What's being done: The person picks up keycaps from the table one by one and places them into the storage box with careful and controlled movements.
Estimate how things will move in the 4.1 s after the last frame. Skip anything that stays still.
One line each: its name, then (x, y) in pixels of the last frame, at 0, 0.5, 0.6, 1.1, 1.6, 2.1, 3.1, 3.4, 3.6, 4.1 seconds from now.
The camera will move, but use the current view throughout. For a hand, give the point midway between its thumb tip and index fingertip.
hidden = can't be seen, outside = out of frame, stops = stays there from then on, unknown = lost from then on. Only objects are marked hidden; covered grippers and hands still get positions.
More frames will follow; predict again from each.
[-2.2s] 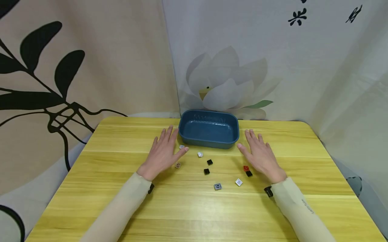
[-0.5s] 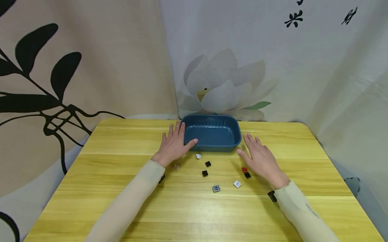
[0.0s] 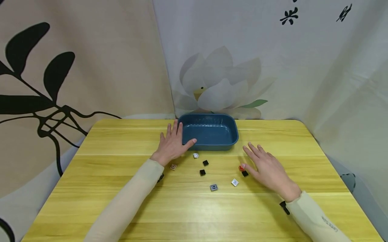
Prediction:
red keycap: (241, 168) (241, 168) (241, 168) (241, 166) (240, 164) (236, 148) (218, 135) (218, 137) hidden hidden
right hand: (239, 156) (234, 165) (233, 166) (235, 169) (235, 165) (229, 150) (212, 138) stops

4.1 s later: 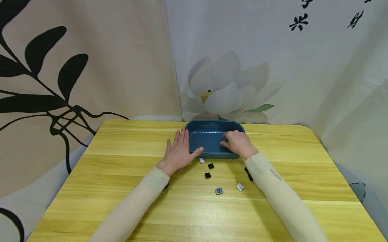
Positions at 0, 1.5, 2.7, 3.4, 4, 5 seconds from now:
black keycap: (251, 179) (251, 179) (251, 179) (251, 182) (249, 174) (238, 157)
right hand: (217, 141) (242, 164) (243, 179) (245, 182) (244, 174) (232, 158)

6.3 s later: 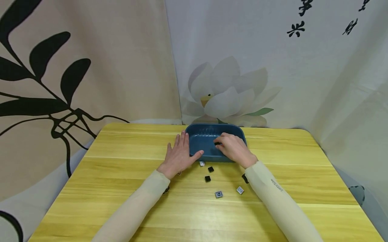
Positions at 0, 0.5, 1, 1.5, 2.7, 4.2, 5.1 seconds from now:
white keycap: (240, 190) (240, 190) (240, 190) (240, 190) (240, 190) (240, 190) (238, 169)
right hand: (211, 145) (208, 144) (208, 144) (210, 142) (226, 164) (233, 191) (231, 169)

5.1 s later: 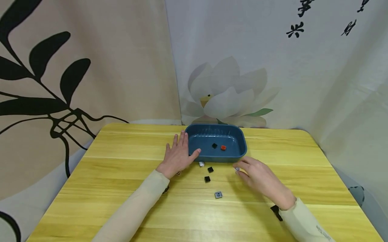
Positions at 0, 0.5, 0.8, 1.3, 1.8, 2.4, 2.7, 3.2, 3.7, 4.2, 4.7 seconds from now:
white keycap: (237, 169) (235, 154) (231, 149) (226, 145) (222, 144) (217, 145) (216, 147) (215, 149) stops
right hand: (230, 170) (228, 156) (224, 151) (219, 147) (215, 145) (210, 147) (210, 148) (210, 148) (212, 144) (215, 149) (215, 161)

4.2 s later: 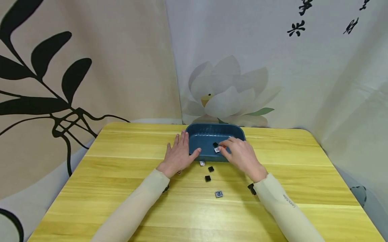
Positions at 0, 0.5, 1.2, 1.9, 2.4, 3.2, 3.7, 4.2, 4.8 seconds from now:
gray keycap: (219, 194) (219, 194) (219, 194) (219, 194) (218, 194) (219, 191) (222, 172) (229, 154) (233, 144)
right hand: (215, 148) (215, 160) (212, 178) (210, 192) (211, 197) (213, 192) (217, 174) (223, 155) (226, 145)

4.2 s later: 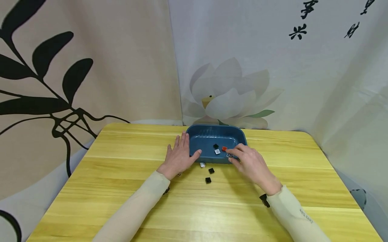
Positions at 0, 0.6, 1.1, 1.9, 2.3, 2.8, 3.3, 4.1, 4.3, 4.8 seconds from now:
gray keycap: (230, 155) (234, 146) (225, 149) (223, 153) stops
right hand: (224, 157) (226, 147) (219, 151) (218, 151) (233, 135) (236, 137) unknown

